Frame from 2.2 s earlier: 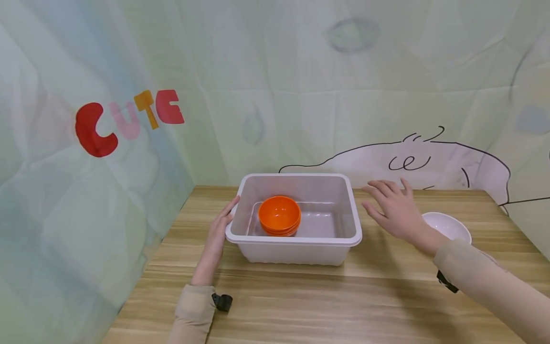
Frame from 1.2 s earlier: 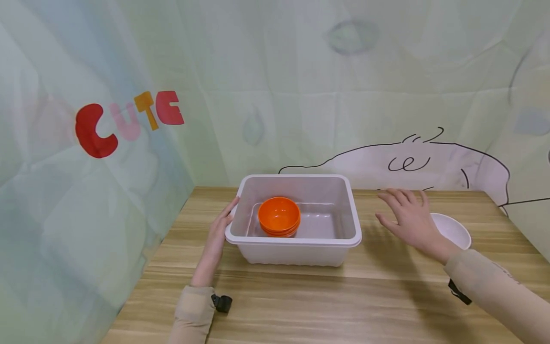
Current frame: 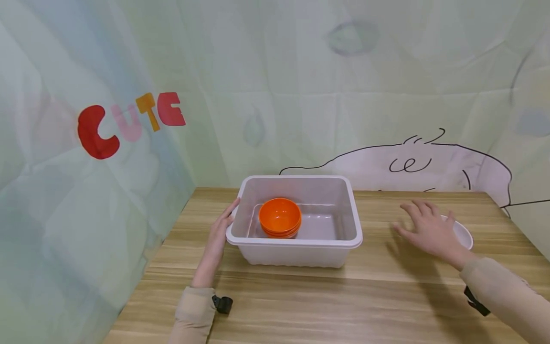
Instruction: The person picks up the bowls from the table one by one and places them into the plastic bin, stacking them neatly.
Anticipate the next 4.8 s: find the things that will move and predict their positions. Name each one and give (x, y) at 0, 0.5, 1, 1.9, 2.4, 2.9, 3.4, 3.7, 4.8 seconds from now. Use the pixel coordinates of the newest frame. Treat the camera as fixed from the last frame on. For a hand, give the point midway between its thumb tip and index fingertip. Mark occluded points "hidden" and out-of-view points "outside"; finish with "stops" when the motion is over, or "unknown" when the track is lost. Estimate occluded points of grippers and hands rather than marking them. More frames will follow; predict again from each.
white bowl: (446, 234) (446, 234) (446, 234) (446, 234) (444, 234) (445, 234) (446, 234) (445, 233) (441, 223)
right hand: (384, 214) (393, 217) (399, 221) (404, 224) (406, 223) (408, 222) (409, 222) (408, 222) (404, 213)

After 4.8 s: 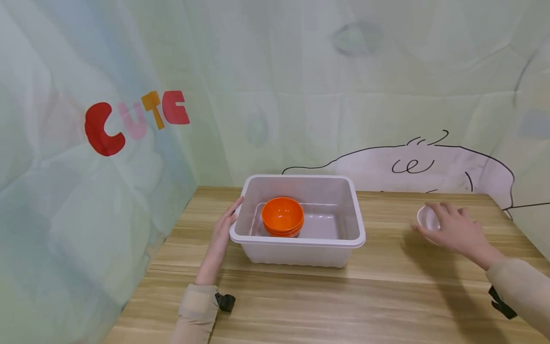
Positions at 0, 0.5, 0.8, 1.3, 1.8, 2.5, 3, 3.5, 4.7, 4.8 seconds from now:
white bowl: (443, 224) (442, 218) (440, 213) (436, 208) (431, 202) (419, 198) (408, 195) (397, 190) (354, 177) (350, 175)
right hand: (406, 213) (403, 208) (401, 204) (398, 200) (394, 194) (382, 191) (372, 189) (361, 186) (321, 173) (317, 172)

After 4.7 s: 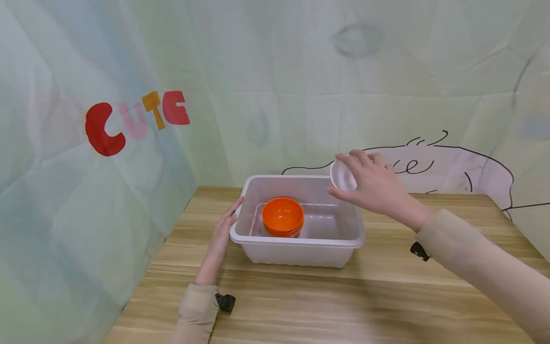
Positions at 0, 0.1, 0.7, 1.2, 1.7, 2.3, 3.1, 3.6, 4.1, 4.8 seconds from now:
white bowl: (354, 177) (350, 176) (331, 175) (311, 177) (300, 179) (288, 183) (283, 194) (279, 200) (277, 203) (282, 210)
right hand: (321, 174) (317, 173) (299, 172) (281, 175) (270, 177) (259, 182) (255, 196) (250, 204) (249, 207) (254, 213)

